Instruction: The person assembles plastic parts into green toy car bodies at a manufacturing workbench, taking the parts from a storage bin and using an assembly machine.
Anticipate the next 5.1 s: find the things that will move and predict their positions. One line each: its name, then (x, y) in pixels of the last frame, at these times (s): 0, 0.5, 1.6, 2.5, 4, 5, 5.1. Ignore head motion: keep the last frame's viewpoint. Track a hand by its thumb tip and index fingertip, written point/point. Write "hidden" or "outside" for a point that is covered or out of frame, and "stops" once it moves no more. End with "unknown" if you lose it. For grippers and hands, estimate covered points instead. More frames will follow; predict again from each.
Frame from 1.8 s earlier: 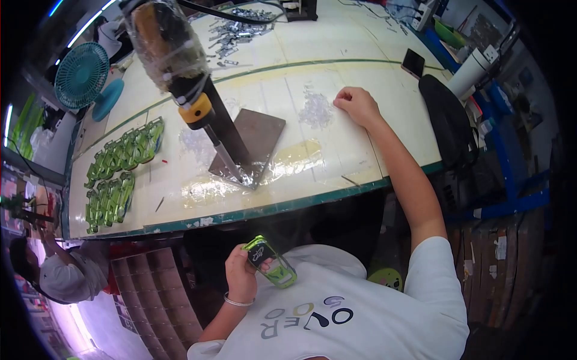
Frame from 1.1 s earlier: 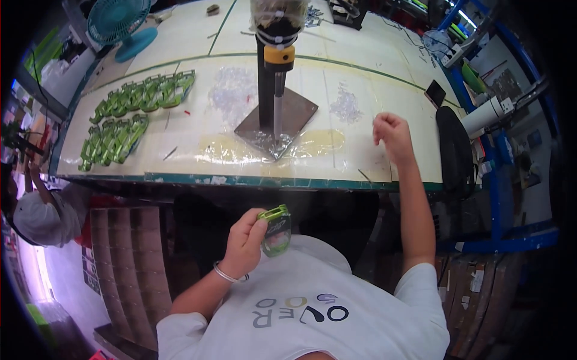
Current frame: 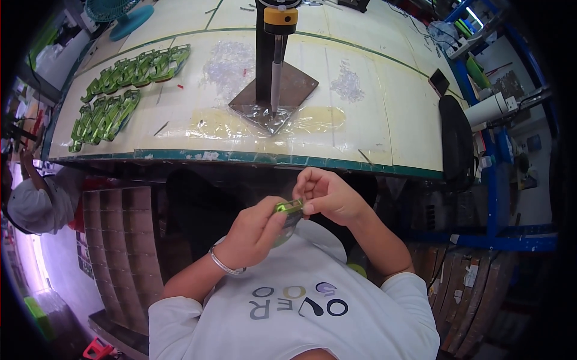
green toy car body: (288, 219) (278, 197) (288, 155) (293, 152) (289, 129) (409, 125) (407, 118)
left hand: (280, 213)/(285, 207) (282, 215)/(262, 174) (284, 185)/(270, 123) (292, 173)/(276, 121) (306, 228)/(256, 124) (174, 77)/(169, 71) (173, 78)/(171, 77)
right hand: (304, 208)/(300, 185) (272, 227)/(275, 202) (314, 137)/(281, 124) (326, 132)/(286, 124) (317, 118)/(287, 126) (405, 143)/(411, 121) (403, 128)/(411, 109)

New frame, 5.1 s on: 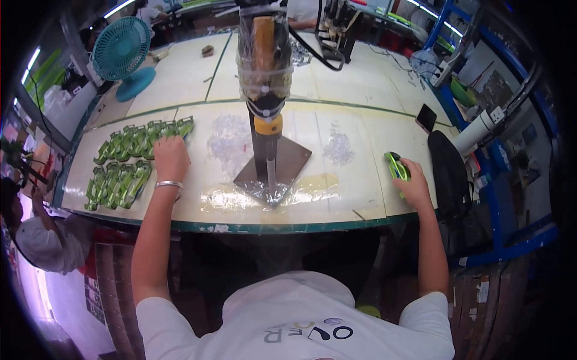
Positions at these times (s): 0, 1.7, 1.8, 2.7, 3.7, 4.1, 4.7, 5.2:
green toy car body: (398, 169) (387, 89) stops
green toy car body: (184, 129) (327, 269) (327, 269) (307, 261) (309, 257) (306, 258) (300, 258) (297, 270)
left hand: (183, 148)/(180, 147) (203, 169)/(203, 166) (207, 175)/(208, 171) (285, 273)/(288, 256) (283, 270)/(286, 255) (283, 272)/(288, 257) (270, 253)/(282, 246) (255, 257)/(271, 260)
right hand: (397, 177)/(403, 156) (324, 274)/(321, 246) (324, 274)/(321, 245) (298, 277)/(306, 238) (302, 275)/(306, 237) (302, 274)/(306, 237) (297, 272)/(303, 239) (347, 135)/(347, 134)

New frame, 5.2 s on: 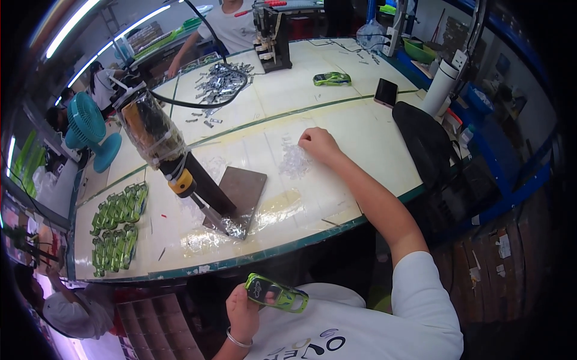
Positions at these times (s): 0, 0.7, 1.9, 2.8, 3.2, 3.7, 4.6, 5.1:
green toy car body: (277, 293) (276, 291) (283, 293) (259, 294) (269, 298) (296, 308) (268, 311) (275, 312)
left hand: (241, 288)/(258, 287) (243, 285)/(258, 285) (275, 295)/(281, 287) (253, 310)/(248, 277) (262, 309)/(262, 280) (275, 292)/(276, 282) (278, 331)/(256, 290) (281, 330)/(262, 293)
right hand: (303, 143)/(304, 141) (334, 144)/(337, 146) (296, 282)/(291, 272) (270, 310)/(251, 303) (279, 315)/(263, 297) (296, 302)/(286, 270) (275, 323)/(260, 304) (283, 324)/(263, 299)

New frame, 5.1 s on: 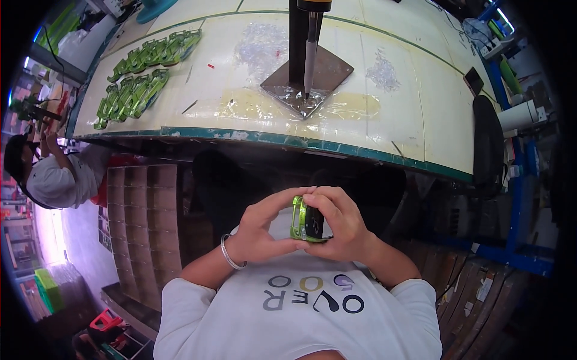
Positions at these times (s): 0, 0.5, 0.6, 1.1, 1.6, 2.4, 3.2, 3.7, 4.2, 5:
green toy car body: (308, 220) (312, 211) (312, 210) (311, 201) (312, 201) (310, 193) (327, 141) (330, 139) (336, 142) (336, 128)
left hand: (304, 245)/(304, 189) (308, 240)/(304, 178) (309, 239)/(304, 177) (300, 218)/(304, 166) (297, 223)/(299, 175) (301, 216)/(309, 177) (316, 161)/(303, 108) (317, 155)/(305, 101) (325, 146)/(310, 104) (317, 193)/(284, 106)
right hand: (304, 238)/(307, 197) (297, 237)/(300, 222) (299, 234)/(299, 221) (303, 225)/(315, 188) (311, 221)/(310, 179) (311, 225)/(298, 207) (343, 116)/(305, 111) (357, 109)/(312, 100) (371, 122)/(322, 112) (357, 105)/(316, 112)

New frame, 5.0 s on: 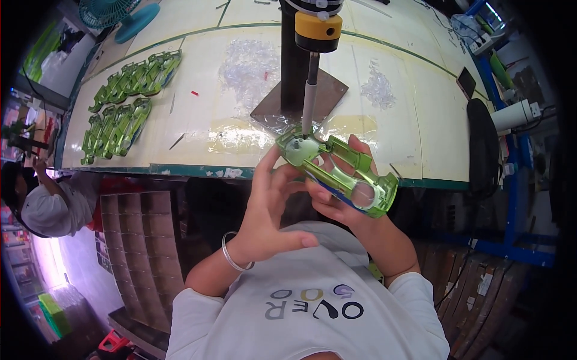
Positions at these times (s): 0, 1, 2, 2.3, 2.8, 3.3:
green toy car body: (337, 171) (328, 179) (443, 75) (441, 70) stops
green toy car body: (133, 126) (133, 126) (160, 139) (306, 203) (322, 216) (335, 226)
left hand: (320, 240)/(278, 141) (321, 262)/(280, 150) (160, 162)/(160, 160) (282, 237)/(285, 227) (235, 108)/(232, 107) (231, 131)/(232, 123)
right hand: (355, 133)/(314, 148) (358, 133)/(313, 149) (438, 88)/(450, 81) (305, 239)/(299, 183) unknown

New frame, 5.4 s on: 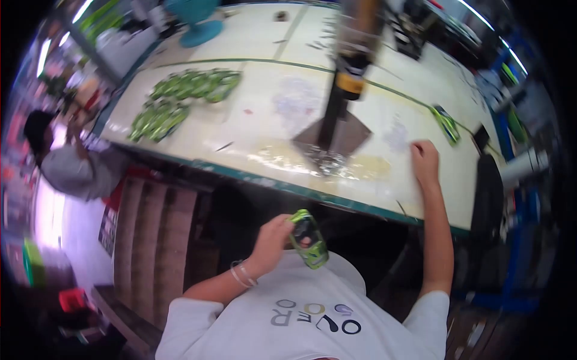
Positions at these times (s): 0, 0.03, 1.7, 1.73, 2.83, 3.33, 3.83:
green toy car body: (308, 238) (309, 239) (313, 250) (313, 250) (314, 233) (317, 249) (336, 202)
left hand: (289, 222)/(298, 221) (293, 222)/(303, 222) (310, 245)/(316, 242) (308, 245)/(315, 242) (308, 242)/(312, 224) (303, 258)/(312, 209) (335, 223)/(321, 162)
right hand: (414, 146)/(413, 145) (415, 146)/(415, 146) (344, 239)/(344, 239) (341, 239)/(341, 238) (303, 256)/(315, 230) (310, 265)/(322, 223) (356, 184)/(324, 172)

